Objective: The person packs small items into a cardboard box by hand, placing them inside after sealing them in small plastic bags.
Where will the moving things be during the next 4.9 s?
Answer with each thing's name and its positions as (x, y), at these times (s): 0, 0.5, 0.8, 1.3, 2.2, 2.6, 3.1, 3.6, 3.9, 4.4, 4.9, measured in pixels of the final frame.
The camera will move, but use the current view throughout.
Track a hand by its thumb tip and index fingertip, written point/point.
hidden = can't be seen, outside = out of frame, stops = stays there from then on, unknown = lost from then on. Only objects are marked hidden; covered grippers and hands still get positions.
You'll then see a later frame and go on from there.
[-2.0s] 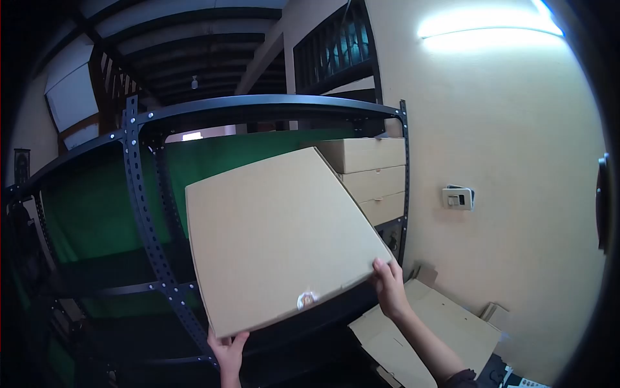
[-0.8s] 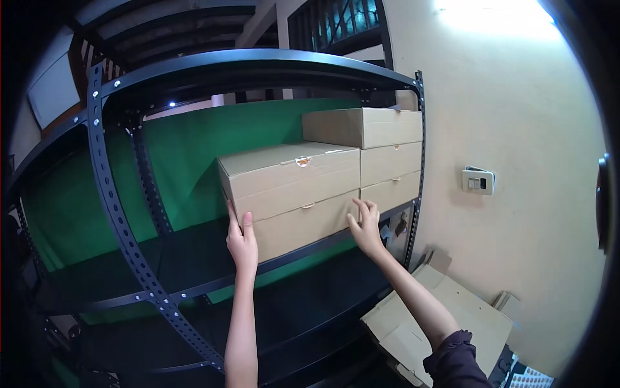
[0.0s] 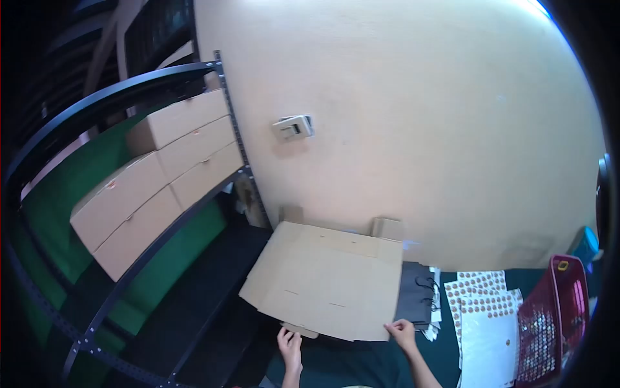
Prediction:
foldable cardboard box with lid: (325, 280) (347, 299) (411, 323) (428, 337) (431, 336) (437, 337) (436, 330) (428, 332) stops
left hand: (297, 335)/(285, 329) (291, 342)/(291, 335) (389, 371)/(383, 363) (414, 375)/(407, 371) (428, 374)/(430, 368) outside/(425, 387) outside (394, 372)/(373, 360) (406, 382)/(395, 371) (405, 368)/(404, 378) (405, 387)/(398, 387)
right hand: (386, 326)/(396, 324) (429, 339)/(424, 340) (499, 338)/(499, 340) (490, 357)/(490, 355) (483, 361)/(483, 360) (507, 337)/(503, 336) (517, 267)/(506, 263) (477, 365)/(481, 361) (483, 362)/(481, 360) (478, 363)/(476, 363) (466, 369)/(469, 365)

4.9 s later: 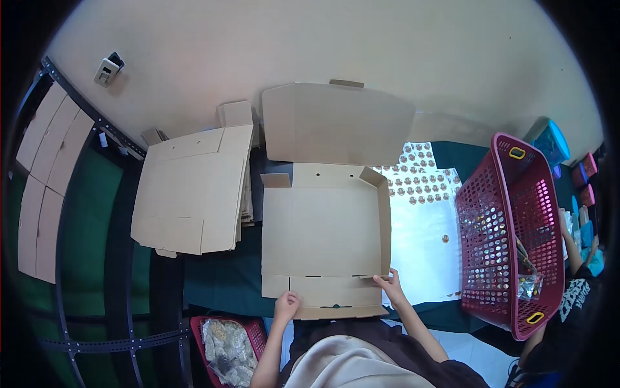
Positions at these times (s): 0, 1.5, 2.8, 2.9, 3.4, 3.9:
left hand: (301, 298)/(295, 297) (289, 280)/(283, 278) (289, 273)/(273, 266) (301, 272)/(290, 261) (312, 285)/(308, 276) (303, 285)/(296, 258)
right hand: (375, 277)/(386, 269) (373, 279)/(384, 277) (378, 271)/(397, 260) (360, 281)/(370, 264) (369, 281)/(359, 276) (367, 283)/(384, 252)

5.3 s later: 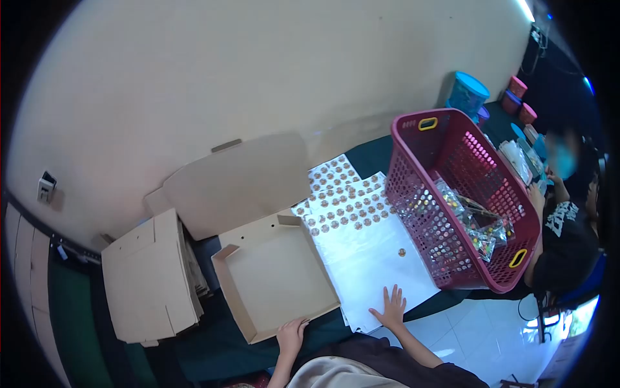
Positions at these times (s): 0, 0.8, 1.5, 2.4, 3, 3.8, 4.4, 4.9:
clear zip bag of colorful small items: hidden (468, 219) (470, 152) (285, 280) (282, 278) (285, 287) (281, 305) (292, 326)
round logo sticker: hidden hidden hidden hidden (351, 224) (294, 293) (273, 319) (289, 335)
left hand: (307, 324)/(304, 320) (335, 315)/(332, 305) (328, 308)/(326, 300) (283, 291)/(290, 290) (283, 289)/(286, 285) (284, 298)/(287, 289) (266, 313)/(279, 309) (273, 329)/(291, 328)

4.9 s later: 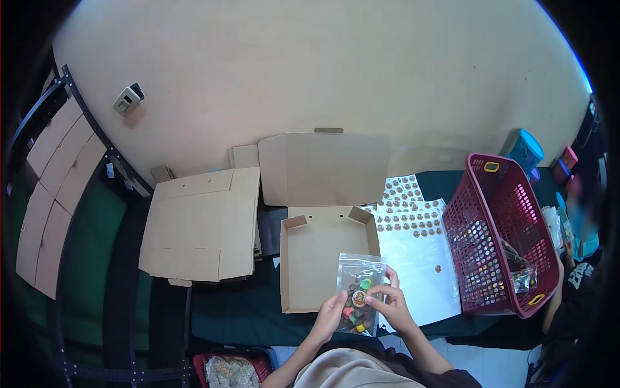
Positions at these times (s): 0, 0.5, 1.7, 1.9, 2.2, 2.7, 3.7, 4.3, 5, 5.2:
clear zip bag of colorful small items: (359, 294) (335, 281) (354, 281) (356, 280) (353, 278) (351, 275) (349, 277) (338, 279) (332, 283) (341, 283)
round logo sticker: (359, 299) (371, 295) (353, 285) (356, 284) (355, 283) (352, 278) (347, 280) (338, 279) (332, 285) hidden
left hand: (343, 292)/(356, 296) (323, 286)/(333, 286) (351, 292)/(350, 281) (355, 293)/(353, 281) (355, 291)/(353, 281) (348, 279)/(347, 275) (348, 288)/(345, 278) (334, 280)/(337, 280) (313, 262)/(314, 265) (337, 272)/(336, 272)
right hand: (367, 302)/(367, 298) (377, 300)/(377, 297) (363, 286)/(362, 283) (364, 286)/(366, 284) (373, 279)/(382, 267) (355, 283)/(360, 275) (349, 273)/(352, 275) (344, 281)/(343, 278) (347, 290)/(352, 268) (346, 278)/(350, 267)

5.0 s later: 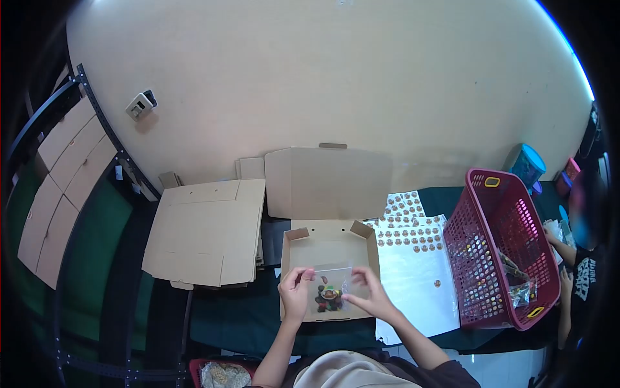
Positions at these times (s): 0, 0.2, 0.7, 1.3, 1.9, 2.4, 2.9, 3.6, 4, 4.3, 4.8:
clear zip bag of colorful small items: (329, 291) (337, 292) (315, 287) (328, 268) (327, 271) (274, 250) (319, 270) (310, 274) (305, 296) stops
round logo sticker: (329, 293) hidden hidden hidden hidden hidden (320, 263) (310, 277) (304, 294) stops
left hand: (311, 270)/(313, 273) (335, 281)/(334, 281) (303, 264)/(300, 267) (333, 269)/(329, 262) (322, 249)/(319, 254) (240, 232)/(252, 242) (290, 263)/(317, 259) (300, 288)/(305, 282) (265, 295)/(260, 287) (271, 300)/(266, 292) (317, 301)/(316, 293)
right hand: (343, 299)/(349, 278) (343, 287)/(347, 276) (335, 286)/(342, 285) (338, 267)/(339, 263) (333, 267)/(346, 267) (360, 278)/(368, 285) (331, 290)/(323, 293) (319, 286)/(316, 282) (309, 300)/(310, 299) (305, 302)/(317, 301) (383, 273)/(384, 285)

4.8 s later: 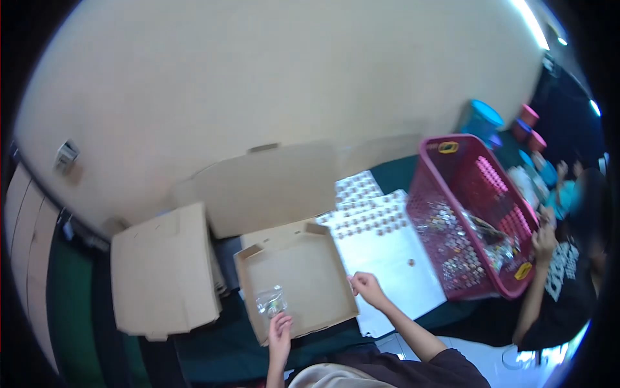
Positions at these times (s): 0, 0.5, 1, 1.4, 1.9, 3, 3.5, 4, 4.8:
clear zip bag of colorful small items: hidden hidden hidden (472, 233) (427, 226) (299, 289) (297, 281) (305, 296) (305, 301)
round logo sticker: hidden hidden hidden hidden hidden (383, 228) (362, 232) (310, 299) (309, 305)
left hand: (287, 323)/(284, 314) (329, 300)/(329, 293) (328, 300)/(327, 294) (332, 296)/(331, 289) (340, 300)/(337, 290) (292, 286)/(296, 275) (295, 285)/(295, 279) (301, 302)/(304, 295) (303, 307)/(306, 300)
right hand: (349, 277)/(354, 289) (477, 219)/(481, 222) (462, 248)/(464, 246) (472, 212)/(473, 211) (454, 229)/(453, 229) (378, 233)/(383, 231) (366, 232)/(366, 235) (318, 299)/(320, 292) (317, 304)/(322, 295)

